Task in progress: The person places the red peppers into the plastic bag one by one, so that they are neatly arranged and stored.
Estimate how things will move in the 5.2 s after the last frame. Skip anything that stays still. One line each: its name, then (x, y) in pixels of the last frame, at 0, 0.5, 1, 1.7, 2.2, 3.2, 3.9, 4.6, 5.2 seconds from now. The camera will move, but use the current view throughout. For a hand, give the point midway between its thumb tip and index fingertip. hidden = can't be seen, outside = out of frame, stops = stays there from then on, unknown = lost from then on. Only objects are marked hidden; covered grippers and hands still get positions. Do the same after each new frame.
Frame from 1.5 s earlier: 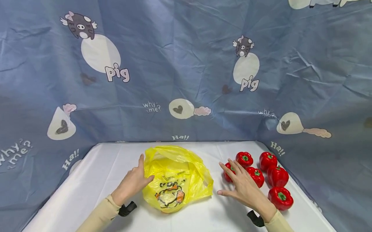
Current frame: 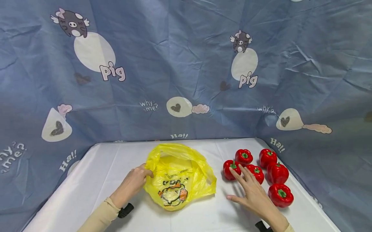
yellow plastic bag: (177, 177) (175, 174) (173, 171) (171, 172) (168, 170) (169, 168) (171, 173) stops
red bell pepper: (281, 195) (281, 195) (280, 195) (281, 195) (281, 196) (278, 199) (276, 200) stops
left hand: (144, 175) (145, 165) (144, 161) (141, 163) (136, 163) (136, 167) (139, 168) (143, 166) (143, 166)
right hand: (224, 183) (249, 182) (275, 186) (276, 192) (276, 195) (273, 200) stops

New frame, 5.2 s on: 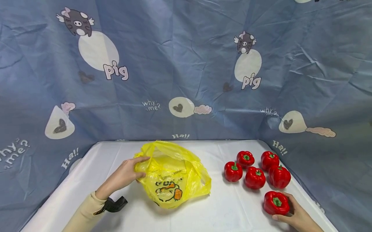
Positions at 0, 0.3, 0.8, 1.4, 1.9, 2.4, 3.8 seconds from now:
yellow plastic bag: (171, 174) (172, 174) (171, 174) (171, 175) (172, 175) (176, 177) (184, 185)
red bell pepper: (276, 204) (274, 205) (273, 203) (271, 201) (258, 192) (245, 185) (192, 162)
left hand: (144, 166) (144, 166) (144, 166) (144, 167) (145, 168) (151, 172) (158, 177)
right hand: (272, 204) (272, 204) (271, 203) (270, 201) (258, 190) (245, 183) (190, 162)

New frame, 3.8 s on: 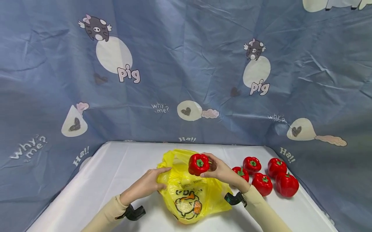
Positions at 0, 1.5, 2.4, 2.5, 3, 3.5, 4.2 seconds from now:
red bell pepper: (199, 164) (175, 173) (170, 173) (170, 172) stops
left hand: (166, 177) (164, 177) (155, 177) (155, 177) (154, 176) stops
right hand: (197, 164) (169, 171) (166, 171) (165, 171) (166, 173) (166, 172) (166, 170)

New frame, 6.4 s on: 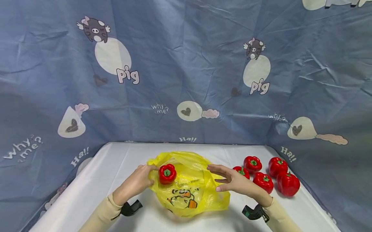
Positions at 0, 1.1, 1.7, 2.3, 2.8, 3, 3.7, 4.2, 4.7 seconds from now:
right hand: (208, 176) (272, 170) (276, 169) (269, 170) (263, 174) (261, 177) unknown

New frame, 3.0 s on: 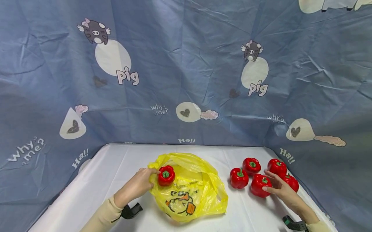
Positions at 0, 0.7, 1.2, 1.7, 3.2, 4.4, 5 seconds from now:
red bell pepper: (261, 186) (262, 185) (262, 185) (263, 182) (250, 178) (220, 187) (202, 179)

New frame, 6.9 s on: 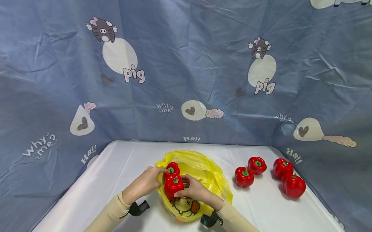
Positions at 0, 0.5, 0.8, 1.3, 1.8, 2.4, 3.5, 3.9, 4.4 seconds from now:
right hand: (172, 185) (169, 188) (169, 188) (169, 188) (174, 185) (181, 179) (206, 183) (222, 178) (243, 166)

